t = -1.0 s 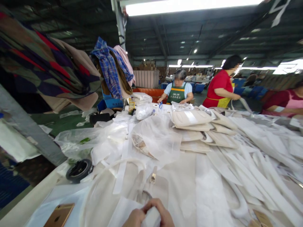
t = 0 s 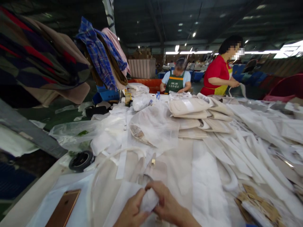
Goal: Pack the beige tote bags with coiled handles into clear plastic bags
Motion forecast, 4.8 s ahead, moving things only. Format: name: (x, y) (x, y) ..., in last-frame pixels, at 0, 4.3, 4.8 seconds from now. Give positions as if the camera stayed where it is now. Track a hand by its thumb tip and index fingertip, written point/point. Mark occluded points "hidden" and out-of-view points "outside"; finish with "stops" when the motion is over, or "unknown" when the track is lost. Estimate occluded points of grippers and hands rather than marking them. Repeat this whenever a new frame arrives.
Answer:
right hand: (150, 200)/(146, 193) outside outside

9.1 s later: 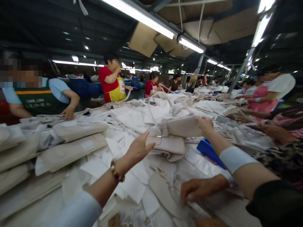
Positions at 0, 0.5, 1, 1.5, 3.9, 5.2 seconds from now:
folded beige tote bag: (185, 126) (197, 130) (197, 130) (197, 130) hidden hidden
left hand: (153, 143)/(151, 133) (140, 161)/(140, 159) (150, 143)/(150, 145) (154, 144)/(154, 146) unknown
right hand: (195, 115)/(195, 117) (176, 138)/(177, 140) (181, 143)/(181, 146) (183, 145)/(183, 147) unknown

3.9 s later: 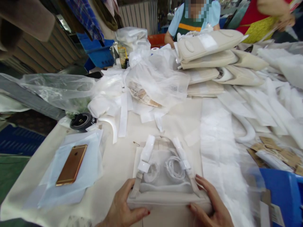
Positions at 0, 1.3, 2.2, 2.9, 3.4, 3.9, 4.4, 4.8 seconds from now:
beige tote bag with wrapped handles: (167, 195) (165, 217) (164, 209) (164, 209) (163, 206) (167, 200) (167, 181) (170, 176)
left hand: (145, 207)/(141, 184) (145, 202)/(139, 187) (144, 190)/(141, 179) (145, 187)/(142, 178) (150, 174)/(141, 163) (156, 163)/(157, 150) (165, 143)/(165, 143) (165, 143)/(164, 144)

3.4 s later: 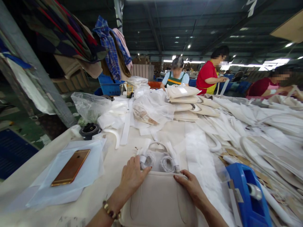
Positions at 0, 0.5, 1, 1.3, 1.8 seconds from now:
beige tote bag with wrapped handles: (159, 195) (162, 194) (162, 182) (164, 180) (161, 183)
left hand: (149, 168)/(141, 162) (153, 160)/(155, 151) (160, 149)/(160, 151) (160, 149)/(159, 153) (161, 150)/(161, 152)
right hand: (176, 176)/(178, 180) (174, 173)/(176, 177) (171, 175)/(175, 175) outside/(253, 216) (233, 205)/(229, 191)

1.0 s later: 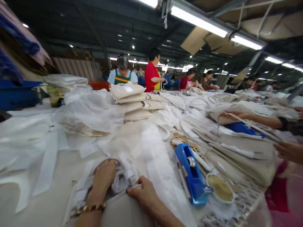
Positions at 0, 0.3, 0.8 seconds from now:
beige tote bag with wrapped handles: (116, 208) (122, 201) (118, 208)
right hand: (126, 192)/(132, 188) (192, 196)/(190, 186) (179, 185)/(175, 175)

